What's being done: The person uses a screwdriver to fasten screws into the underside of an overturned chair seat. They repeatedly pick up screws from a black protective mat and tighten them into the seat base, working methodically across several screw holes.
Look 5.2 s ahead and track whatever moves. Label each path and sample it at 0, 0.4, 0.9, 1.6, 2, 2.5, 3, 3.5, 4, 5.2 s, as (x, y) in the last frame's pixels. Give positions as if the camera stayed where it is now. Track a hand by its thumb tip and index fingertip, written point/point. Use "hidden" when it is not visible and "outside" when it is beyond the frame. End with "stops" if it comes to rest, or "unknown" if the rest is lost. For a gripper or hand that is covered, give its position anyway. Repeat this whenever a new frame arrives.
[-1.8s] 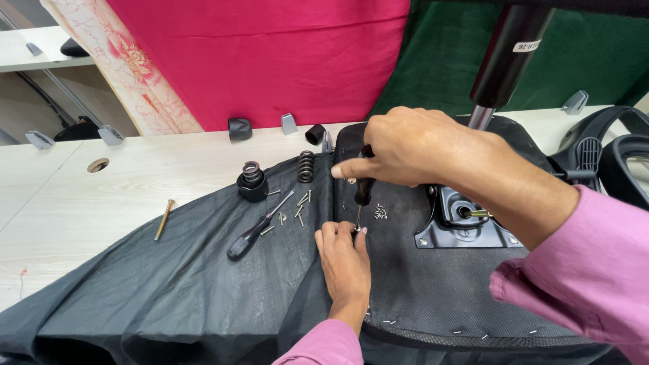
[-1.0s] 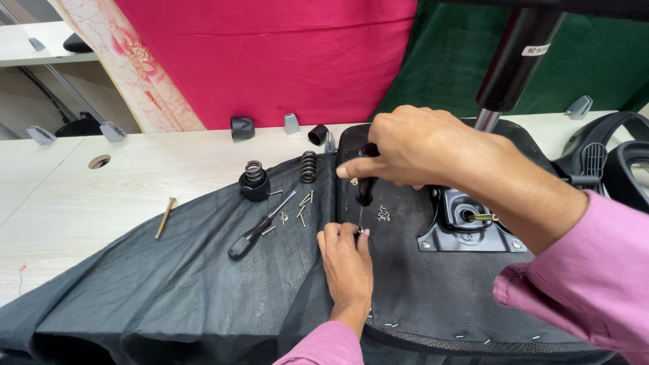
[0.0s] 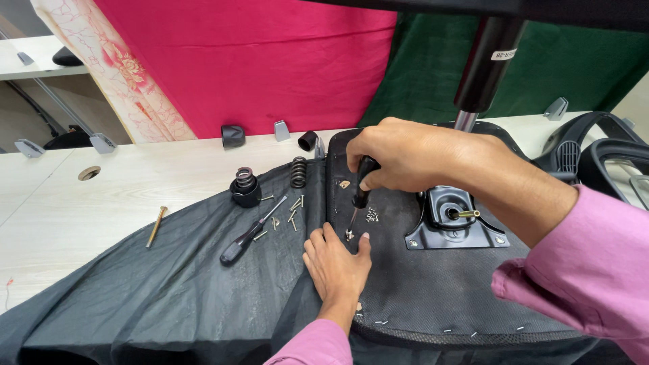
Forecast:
left hand: (364, 238)/(324, 222) (326, 232)/(338, 231) (304, 225)/(330, 228) (363, 238)/(323, 219) (359, 237)/(330, 217) (359, 238)/(332, 217) (362, 238)/(331, 218) (362, 238)/(323, 220) stops
right hand: (352, 190)/(352, 170) (345, 179)/(334, 154) (345, 174)/(382, 172) (356, 183)/(354, 166) (335, 192)/(340, 163) (352, 176)/(393, 175) (344, 173)/(394, 176) (356, 193)/(349, 163) (348, 184)/(391, 169) (343, 171)/(394, 176)

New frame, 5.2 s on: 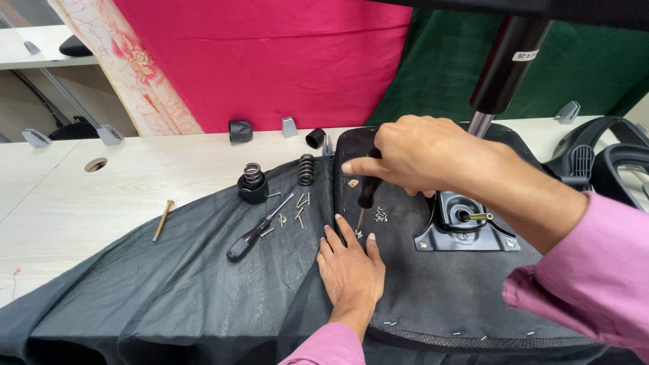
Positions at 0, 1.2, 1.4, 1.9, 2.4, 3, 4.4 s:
black-handled screwdriver: (367, 193) (364, 194) (363, 189) (406, 241) (386, 296) (387, 294) (377, 174)
right hand: (358, 168)/(408, 175) (355, 172)/(407, 182) (336, 166)/(363, 138) (377, 187)/(383, 178) (384, 272)/(389, 263) (410, 279)/(383, 261) (370, 180)/(396, 111)

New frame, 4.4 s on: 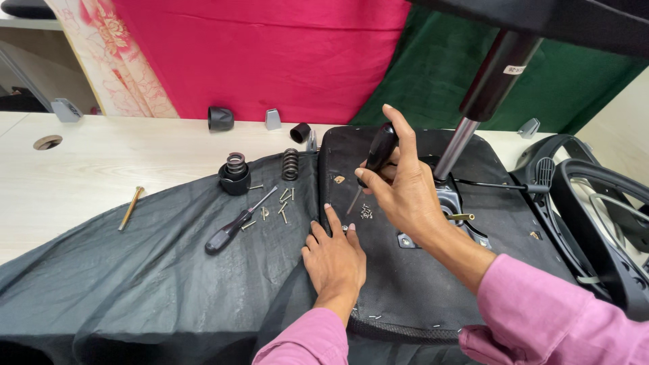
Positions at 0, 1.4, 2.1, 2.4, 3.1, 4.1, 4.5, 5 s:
black-handled screwdriver: (371, 167) (359, 183) (363, 183) (362, 186) (363, 189) (358, 185) (361, 189) (367, 190)
right hand: (363, 173)/(395, 107) (360, 177)/(364, 150) (354, 154)/(398, 165) (363, 161)/(407, 170) (351, 177)/(370, 170) (347, 146)/(391, 162) (350, 161)/(408, 181) (356, 158)/(385, 161)

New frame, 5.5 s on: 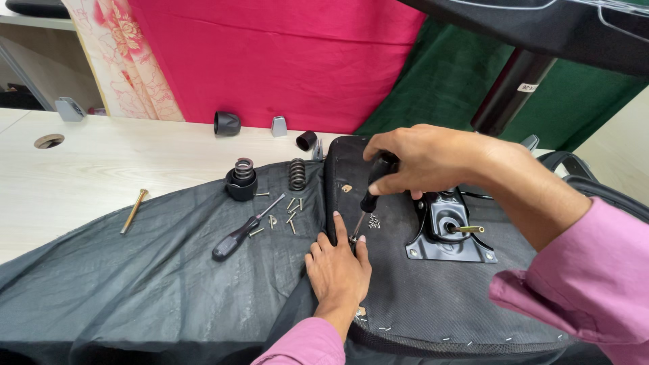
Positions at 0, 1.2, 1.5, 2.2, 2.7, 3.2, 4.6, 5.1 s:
right hand: (359, 193)/(366, 162) (347, 191)/(352, 140) (381, 189)/(397, 179) (369, 185)/(378, 174) (369, 169)/(408, 186) (367, 183)/(398, 169) (359, 194)/(351, 166) (361, 184)/(380, 177)

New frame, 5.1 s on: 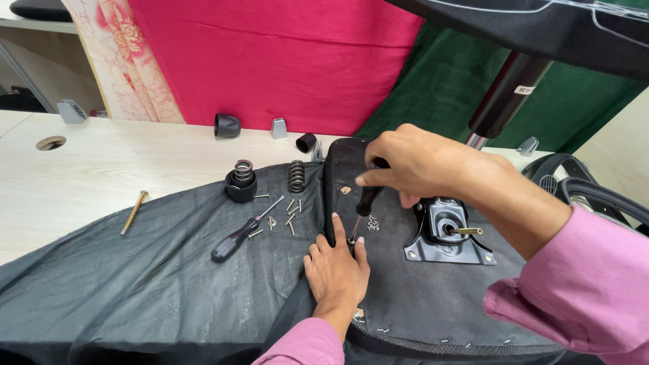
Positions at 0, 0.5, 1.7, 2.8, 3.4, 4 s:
right hand: (360, 185)/(379, 179) (366, 176)/(402, 184) (364, 175)/(400, 185) (355, 189)/(359, 154) (368, 191)/(376, 177) (358, 186)/(398, 194)

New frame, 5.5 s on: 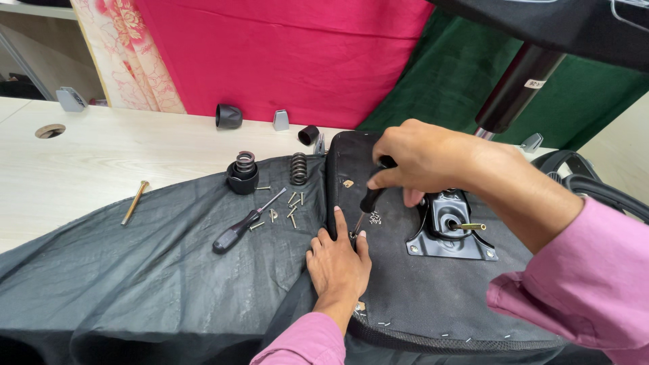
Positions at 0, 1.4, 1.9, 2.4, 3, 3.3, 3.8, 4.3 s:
black-handled screwdriver: (371, 196) (374, 200) (372, 201) (375, 201) (369, 199) (370, 187) (352, 219) (345, 239)
left hand: (363, 236)/(334, 208) (368, 238)/(336, 209) (365, 237)/(333, 210) (366, 238)/(334, 209) (365, 239)/(331, 210) (363, 235)/(325, 216) (302, 235)/(298, 235) (297, 230)/(288, 230)
right hand: (366, 184)/(385, 177) (363, 189)/(373, 179) (368, 193)/(382, 189) (380, 201)/(366, 168) (357, 178)/(406, 200) (362, 174)/(389, 178) (362, 232)/(378, 228) (352, 253)/(369, 251)

